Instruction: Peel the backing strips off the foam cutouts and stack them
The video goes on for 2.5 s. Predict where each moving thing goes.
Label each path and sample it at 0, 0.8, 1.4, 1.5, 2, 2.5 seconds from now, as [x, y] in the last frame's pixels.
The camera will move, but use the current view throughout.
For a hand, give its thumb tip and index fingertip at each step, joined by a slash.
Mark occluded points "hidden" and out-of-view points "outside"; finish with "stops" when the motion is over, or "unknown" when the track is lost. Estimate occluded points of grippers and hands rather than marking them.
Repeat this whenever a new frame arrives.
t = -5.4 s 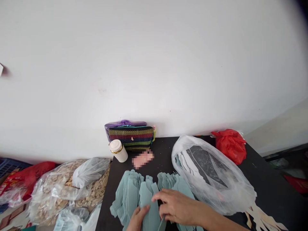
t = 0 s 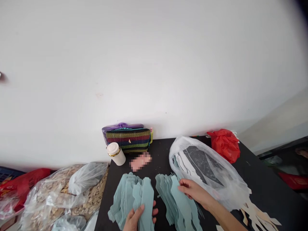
small stack of teal foam cutouts: [144, 204] [131, 210] [136, 215] [138, 221] [143, 229] [138, 223]
teal foam cutout: [182, 202] [160, 202] [143, 219] [144, 220] [147, 224] [161, 225]
left hand: [145, 200]/[149, 201] [134, 203]/[137, 201] [136, 207]/[149, 217] [141, 209]/[151, 218] [147, 211]/[157, 223] [140, 212]/[147, 214]
right hand: [178, 187]/[181, 188] [158, 188]/[163, 195] [142, 205]/[141, 203] [144, 206]/[142, 194] [150, 212]/[149, 200] [169, 206]/[168, 201]

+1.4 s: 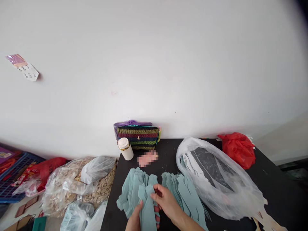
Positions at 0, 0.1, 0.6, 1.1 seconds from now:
small stack of teal foam cutouts: [143, 204] [146, 209] [150, 217] [145, 211]
teal foam cutout: [150, 209] [151, 209] [154, 214] [167, 216]
left hand: [144, 198]/[155, 208] [148, 199]/[158, 209] [154, 202]/[163, 214] [147, 202]/[153, 205]
right hand: [149, 195]/[148, 194] [151, 197]/[149, 186] [156, 204]/[156, 193] [175, 200]/[174, 196]

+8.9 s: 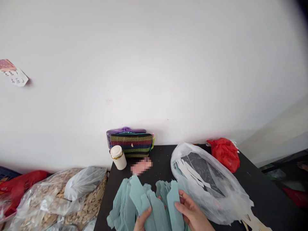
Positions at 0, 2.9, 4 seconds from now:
small stack of teal foam cutouts: hidden [120, 223] [160, 204]
right hand: [175, 198]/[168, 192] [148, 203]/[148, 200] [166, 190]/[163, 185]

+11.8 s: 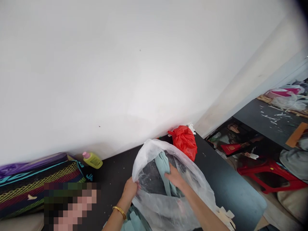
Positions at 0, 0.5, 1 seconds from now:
large translucent white plastic bag: [172, 187] [173, 184] [161, 186]
thick bundle of teal foam cutouts: [166, 173] [162, 172] [188, 165]
left hand: [139, 184]/[139, 183] [139, 173]/[138, 172] [131, 174]/[124, 167]
right hand: [167, 174]/[164, 161] [171, 186]/[161, 169] [183, 163]/[181, 153]

